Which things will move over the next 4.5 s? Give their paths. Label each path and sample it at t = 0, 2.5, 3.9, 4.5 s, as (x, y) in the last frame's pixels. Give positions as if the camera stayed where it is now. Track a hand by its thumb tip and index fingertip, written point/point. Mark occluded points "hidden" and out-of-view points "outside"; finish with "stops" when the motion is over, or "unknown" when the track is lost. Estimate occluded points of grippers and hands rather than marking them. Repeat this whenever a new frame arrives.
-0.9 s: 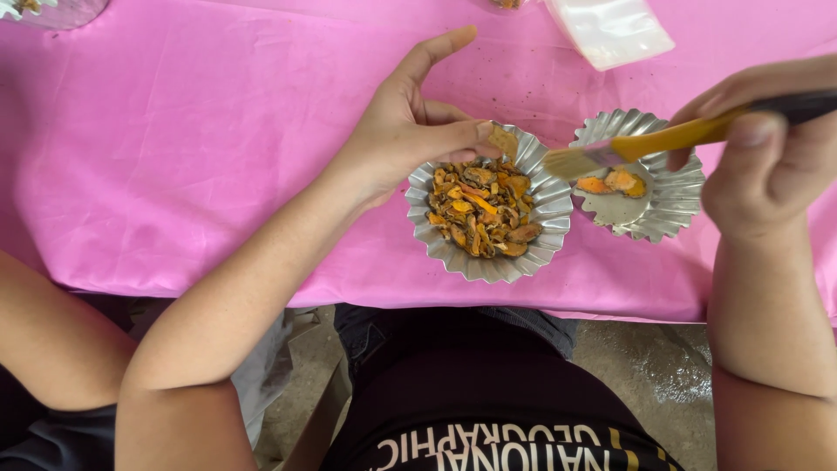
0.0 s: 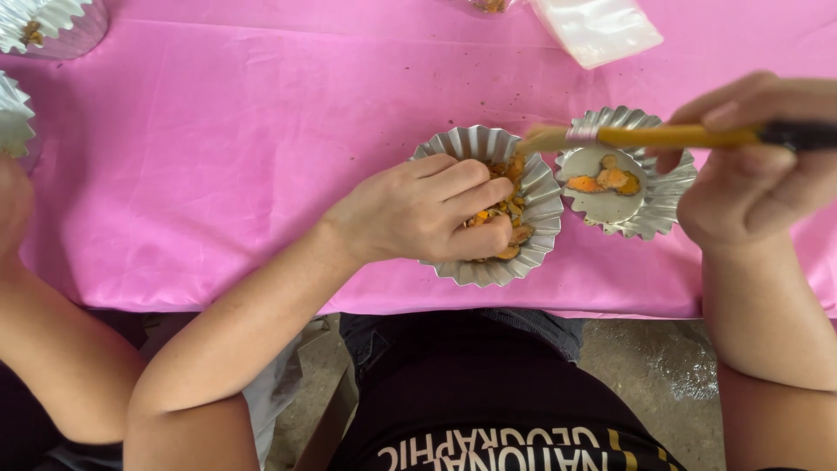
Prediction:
yellow-handled paintbrush: (680, 136) (744, 48) (497, 7) (417, 7)
fluted metal tin full of dried turmeric slices: (487, 205) (487, 205) (351, 123) (241, 53)
thin orange turmeric slice: hidden (471, 211) (316, 76) hidden
left hand: (507, 215)/(489, 227) (455, 209)/(455, 208) (304, 78)/(316, 82) (209, 66)/(200, 63)
right hand: (764, 162)/(765, 119) (825, 104)/(757, 81) outside outside/(520, 11)

